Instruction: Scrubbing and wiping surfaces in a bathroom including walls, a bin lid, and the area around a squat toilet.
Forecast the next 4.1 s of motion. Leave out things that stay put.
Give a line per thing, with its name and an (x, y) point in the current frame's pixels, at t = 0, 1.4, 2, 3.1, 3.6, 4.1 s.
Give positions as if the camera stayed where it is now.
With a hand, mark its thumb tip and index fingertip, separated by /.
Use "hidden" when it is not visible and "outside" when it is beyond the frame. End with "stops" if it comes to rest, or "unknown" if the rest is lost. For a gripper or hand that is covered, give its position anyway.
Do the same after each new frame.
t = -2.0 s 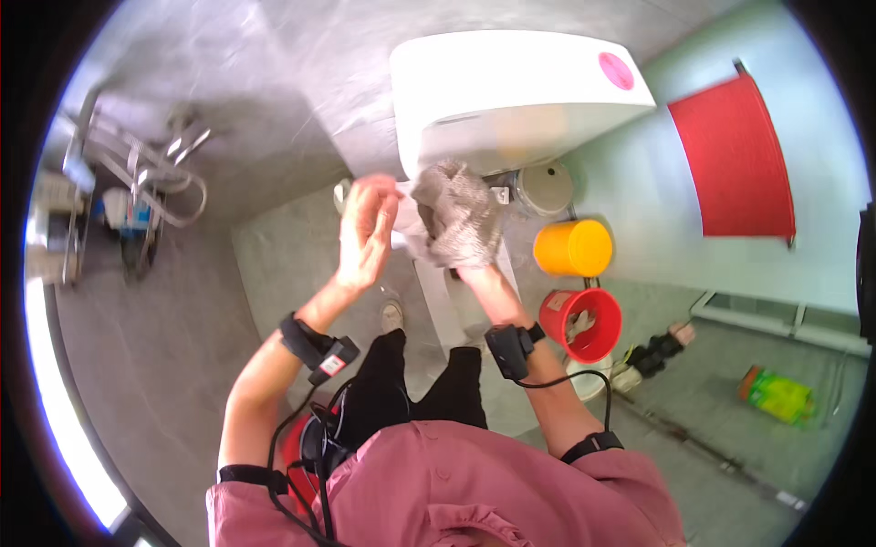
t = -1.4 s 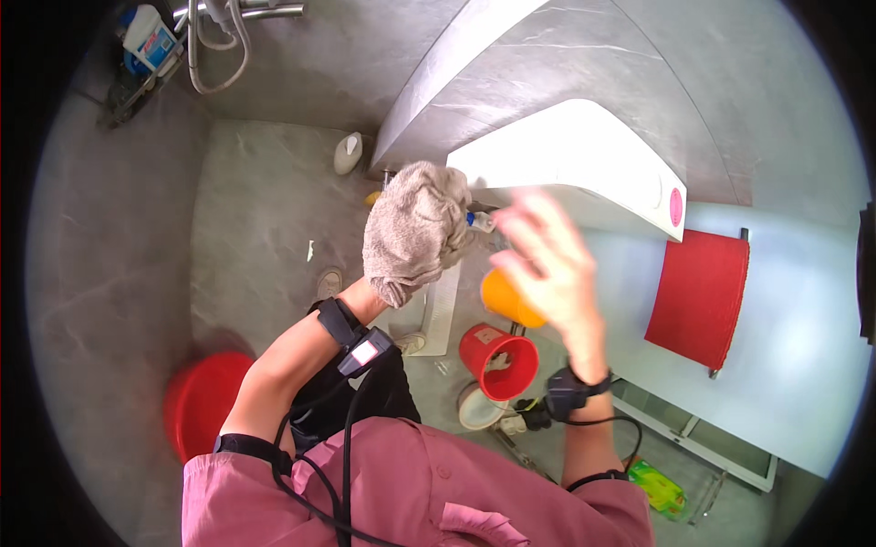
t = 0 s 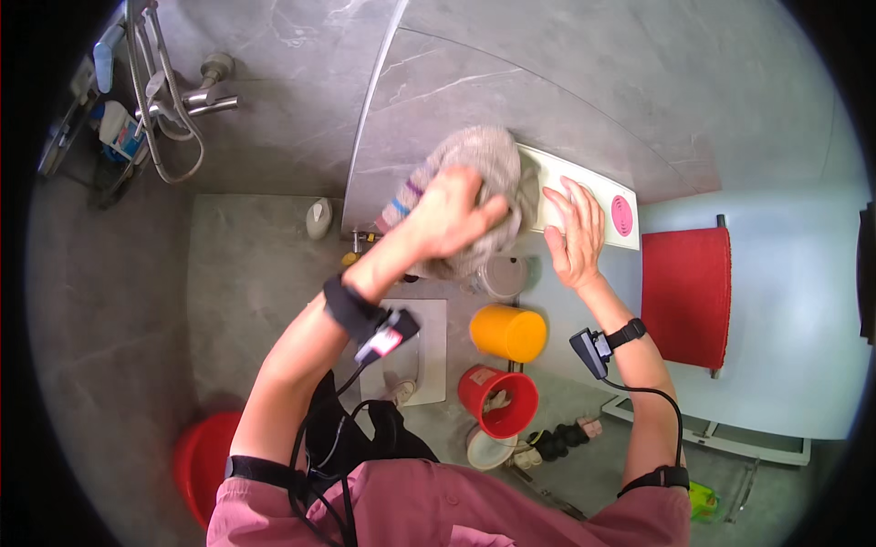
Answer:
gray towel with striped end: (472, 185) (473, 189) (481, 177) (488, 184) (453, 207) (403, 230)
left hand: (493, 221)/(486, 214) (467, 169)/(447, 172) (575, 222)/(566, 202) (567, 250)/(573, 245) (490, 256)/(502, 221) (425, 230)/(432, 208)
right hand: (550, 227)/(555, 192) (591, 192)/(606, 175) (595, 190)/(610, 169) (622, 182)/(625, 165) (614, 190)/(624, 174) (617, 191)/(619, 174)

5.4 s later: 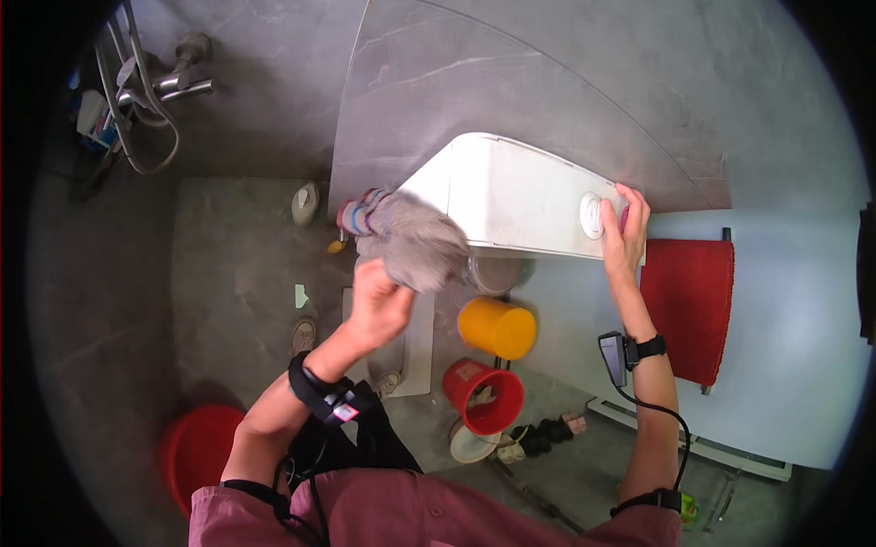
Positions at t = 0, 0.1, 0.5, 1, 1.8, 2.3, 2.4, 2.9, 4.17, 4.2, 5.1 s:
gray towel with striped end: (411, 237) (391, 243) (425, 188) (393, 222) (398, 223) (380, 217) (379, 221) (367, 231) (488, 282) (497, 286) (258, 304)
left hand: (416, 274)/(434, 266) (400, 263)/(411, 246) (489, 203)/(480, 176) (417, 259)/(399, 197) (432, 276)/(431, 247) (416, 228)/(420, 204) (412, 228)/(413, 207) (401, 212)/(398, 204) (458, 208)/(506, 205) (466, 214)/(518, 213) (182, 273)/(221, 274)
right hand: (606, 205)/(621, 189) (608, 203)/(622, 188) (607, 201)/(622, 187) (612, 204)/(625, 190) (617, 205)/(627, 190) (630, 206)/(630, 191) (630, 206)/(631, 191) (628, 202)/(631, 187) (607, 189)/(620, 175) (620, 194)/(628, 180) (328, 281)/(313, 263)

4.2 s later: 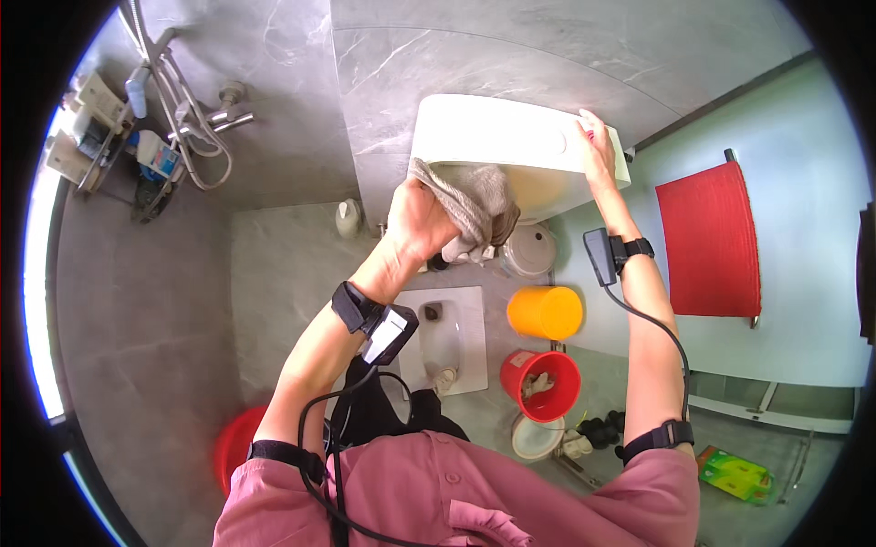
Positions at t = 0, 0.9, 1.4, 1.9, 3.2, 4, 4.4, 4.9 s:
gray towel with striped end: (472, 209) (311, 257) (211, 280) (177, 318) (186, 294) (172, 302) (222, 286) (396, 181)
steel wool scrubber: hidden (129, 207) (129, 207) (130, 201) (161, 265) (150, 283) (281, 342) (404, 503)
left hand: (432, 156)/(474, 149) (235, 245)/(266, 244) (223, 305)/(202, 275) (166, 317)/(171, 313) (172, 288)/(163, 278) (174, 308)/(176, 290) (199, 298)/(204, 261) (396, 25)/outside
right hand: (579, 126)/(587, 115) (347, 234)/(336, 227) (173, 294)/(168, 288) (147, 206)/(152, 195) (167, 255)/(180, 238) (155, 297)/(165, 269) (290, 340)/(303, 331) (418, 499)/(416, 493)

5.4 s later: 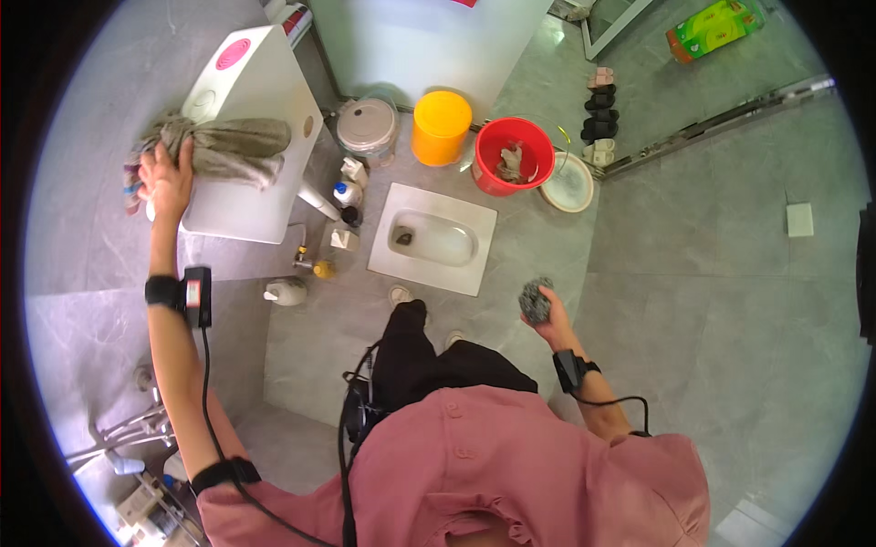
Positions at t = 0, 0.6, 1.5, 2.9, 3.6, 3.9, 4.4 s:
gray towel with striped end: (212, 150) (210, 166) (236, 187) hidden hidden hidden hidden
steel wool scrubber: (535, 302) (518, 179) (488, 150) hidden hidden hidden hidden
translucent blue bin liner: hidden (386, 64) (386, 64) (368, 113) (382, 114) (387, 119) (388, 120)
left hand: (190, 144)/(161, 139) (188, 145)/(171, 124) (359, 216)/(352, 194) (351, 135)/(357, 137) (343, 126)/(347, 126) (372, 148)/(375, 148) (377, 154)/(379, 154)
right hand: (542, 287)/(535, 286) (525, 167)/(516, 168) (406, 156)/(405, 157) (390, 124)/(390, 127) (411, 138)/(413, 141) (422, 145)/(422, 149) (409, 131)/(406, 127)

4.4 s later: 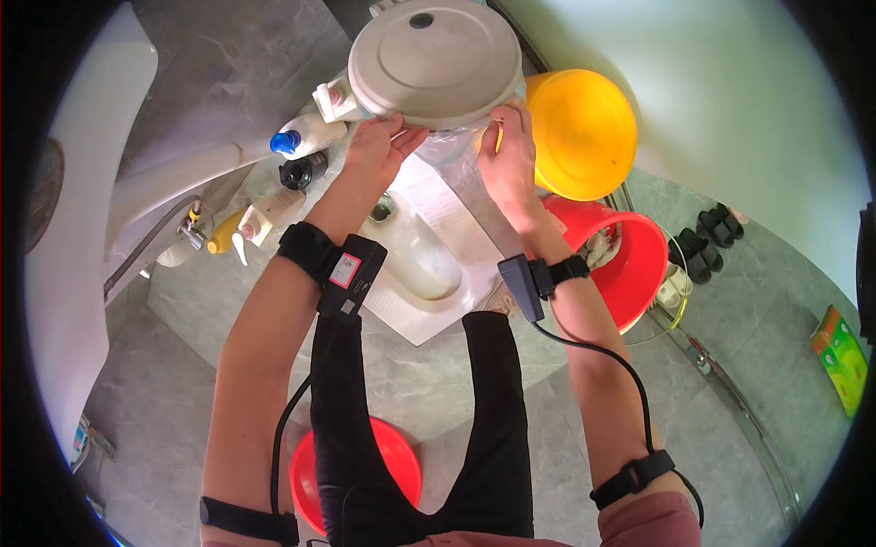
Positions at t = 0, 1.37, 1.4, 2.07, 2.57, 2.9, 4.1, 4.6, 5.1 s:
beige trash bin with hinged lid: (435, 68) (425, 81) (438, 79) (404, 230) (298, 337) (257, 366) (268, 371) stops
translucent blue bin liner: (463, 148) (435, 149) (449, 151) (441, 310) (349, 364) (283, 361) stops
left hand: (396, 116)/(402, 115) (391, 117)/(382, 125) (391, 121)/(381, 127) (381, 279)/(373, 265) (308, 385)/(309, 370) (278, 389)/(282, 376) (399, 349)/(406, 335) (335, 489)/(281, 439) unknown
right hand: (499, 125)/(500, 112) (486, 93)/(489, 94) (484, 104)/(493, 107) (462, 244)/(463, 236) (355, 338)/(381, 302) (419, 339)/(431, 315) (571, 333)/(573, 315) (614, 338)/(618, 320) (630, 408)/(633, 377)

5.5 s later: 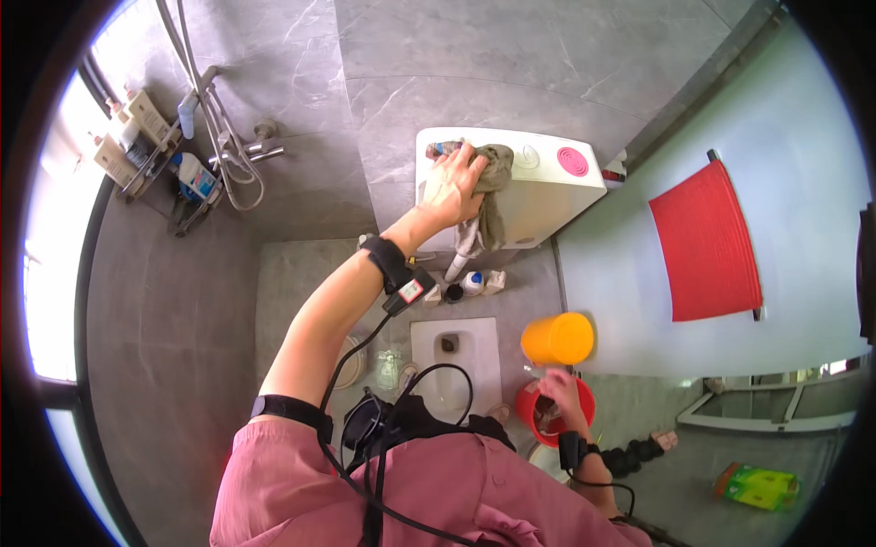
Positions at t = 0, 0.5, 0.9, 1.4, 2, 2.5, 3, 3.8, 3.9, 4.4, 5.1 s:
gray towel with striped end: (482, 191) (498, 319) (425, 342) (441, 374) (515, 425) (537, 425) (507, 423) (509, 429) stops
steel wool scrubber: (543, 397) (543, 397) (543, 397) (543, 397) (543, 397) (543, 397) (543, 397) (529, 397) (529, 396) (523, 401) (537, 396)
left hand: (482, 191)/(486, 163) (485, 314)/(477, 287) (421, 343)/(406, 324) (458, 421)/(454, 391) (529, 429)/(525, 417) (541, 422)/(532, 417) (528, 425)/(514, 406) stops
right hand: (546, 377)/(547, 371) (491, 345)/(494, 338) (468, 400)/(472, 394) (467, 401)/(469, 389) (572, 447)/(573, 440) (581, 437)/(582, 433) (547, 412)/(546, 402) (531, 409)/(528, 404) (530, 408)/(529, 407) (523, 411)/(518, 404) (538, 412)/(532, 411)

